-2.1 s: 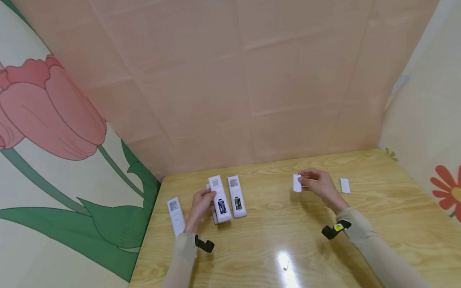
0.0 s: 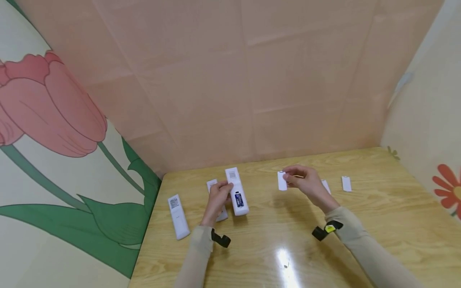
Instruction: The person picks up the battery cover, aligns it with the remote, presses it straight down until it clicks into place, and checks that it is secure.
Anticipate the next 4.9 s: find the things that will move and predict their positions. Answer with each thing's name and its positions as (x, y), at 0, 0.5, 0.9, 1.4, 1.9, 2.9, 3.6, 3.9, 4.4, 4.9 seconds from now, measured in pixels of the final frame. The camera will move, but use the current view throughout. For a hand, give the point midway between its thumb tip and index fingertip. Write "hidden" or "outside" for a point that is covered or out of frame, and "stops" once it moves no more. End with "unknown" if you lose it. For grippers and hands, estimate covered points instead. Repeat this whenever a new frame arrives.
white remote control: (237, 191) (238, 192) (241, 191) (245, 191) (249, 190) (254, 190) (255, 190) (256, 190) (258, 189) (260, 188)
white battery cover: (282, 181) (278, 181) (276, 182) (273, 184) (271, 186) (266, 190) (263, 193) stops
left hand: (239, 183) (241, 183) (244, 182) (248, 182) (252, 180) (257, 180) (259, 180) (259, 179) (261, 179) (263, 179)
right hand: (292, 173) (288, 174) (286, 175) (283, 177) (281, 179) (276, 182) (273, 186) stops

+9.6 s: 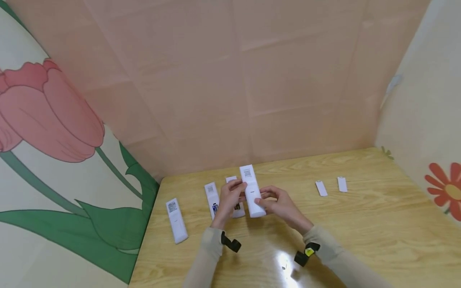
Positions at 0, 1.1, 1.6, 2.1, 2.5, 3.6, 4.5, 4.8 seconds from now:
white remote control: (252, 191) (236, 189) (227, 191) (218, 193) (213, 195) (201, 202) (198, 207) (198, 208)
white battery cover: (254, 202) (240, 199) (230, 201) (221, 204) (216, 205) (204, 212) (201, 217) (200, 217)
left hand: (254, 182) (238, 179) (227, 181) (218, 185) (213, 186) (201, 195) (200, 202) (199, 202)
right hand: (266, 197) (254, 200) (244, 202) (235, 205) (229, 205) (218, 214) (215, 219) (214, 219)

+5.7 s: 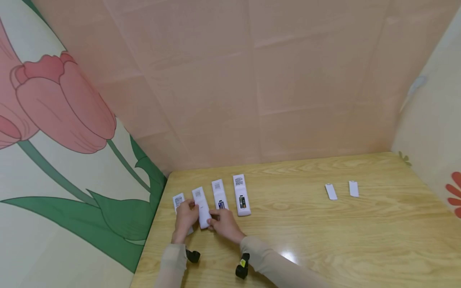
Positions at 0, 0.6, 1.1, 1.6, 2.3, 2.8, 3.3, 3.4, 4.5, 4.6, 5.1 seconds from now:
left hand: (205, 203) (205, 205) (205, 205) (205, 202) (211, 195) (216, 193) (221, 192) (222, 192) stops
right hand: (216, 218) (216, 219) (215, 219) (217, 217) (230, 208) (243, 202) (257, 195) (258, 194) (279, 185) (282, 184) (297, 181)

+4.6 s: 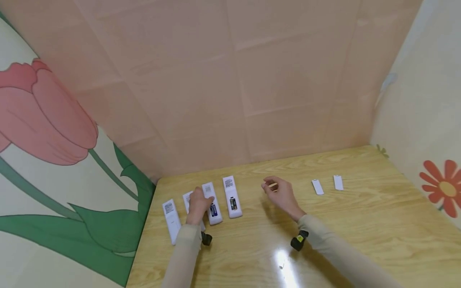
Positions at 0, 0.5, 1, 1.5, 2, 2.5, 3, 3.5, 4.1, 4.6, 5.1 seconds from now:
left hand: (216, 196) (216, 195) (219, 197) (217, 199) (216, 196) (216, 193) (214, 189) (214, 190) (215, 190) (218, 189) (221, 188)
right hand: (271, 183) (286, 179) (300, 174) (308, 174) (313, 177) (320, 178) (324, 181) (325, 184) (328, 183) (325, 177) (321, 173)

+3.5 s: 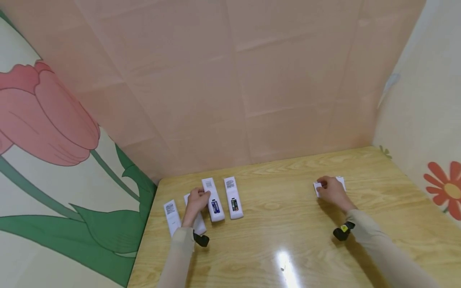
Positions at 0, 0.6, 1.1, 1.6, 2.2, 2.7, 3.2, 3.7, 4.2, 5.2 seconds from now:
white remote control: (213, 200) (214, 199) (217, 199) (219, 197) (222, 198) (225, 195) (229, 195) (232, 194) (233, 194) (240, 195)
white battery cover: (318, 189) (320, 190) (317, 185) (314, 182) (308, 182) (303, 182) (300, 183) (297, 183) (295, 183) (288, 187)
left hand: (215, 191) (216, 190) (219, 190) (222, 189) (225, 189) (229, 186) (232, 186) (235, 185) (236, 185) (244, 186)
right hand: (327, 185) (330, 184) (327, 178) (323, 175) (318, 175) (314, 174) (310, 174) (308, 175) (305, 175) (298, 180)

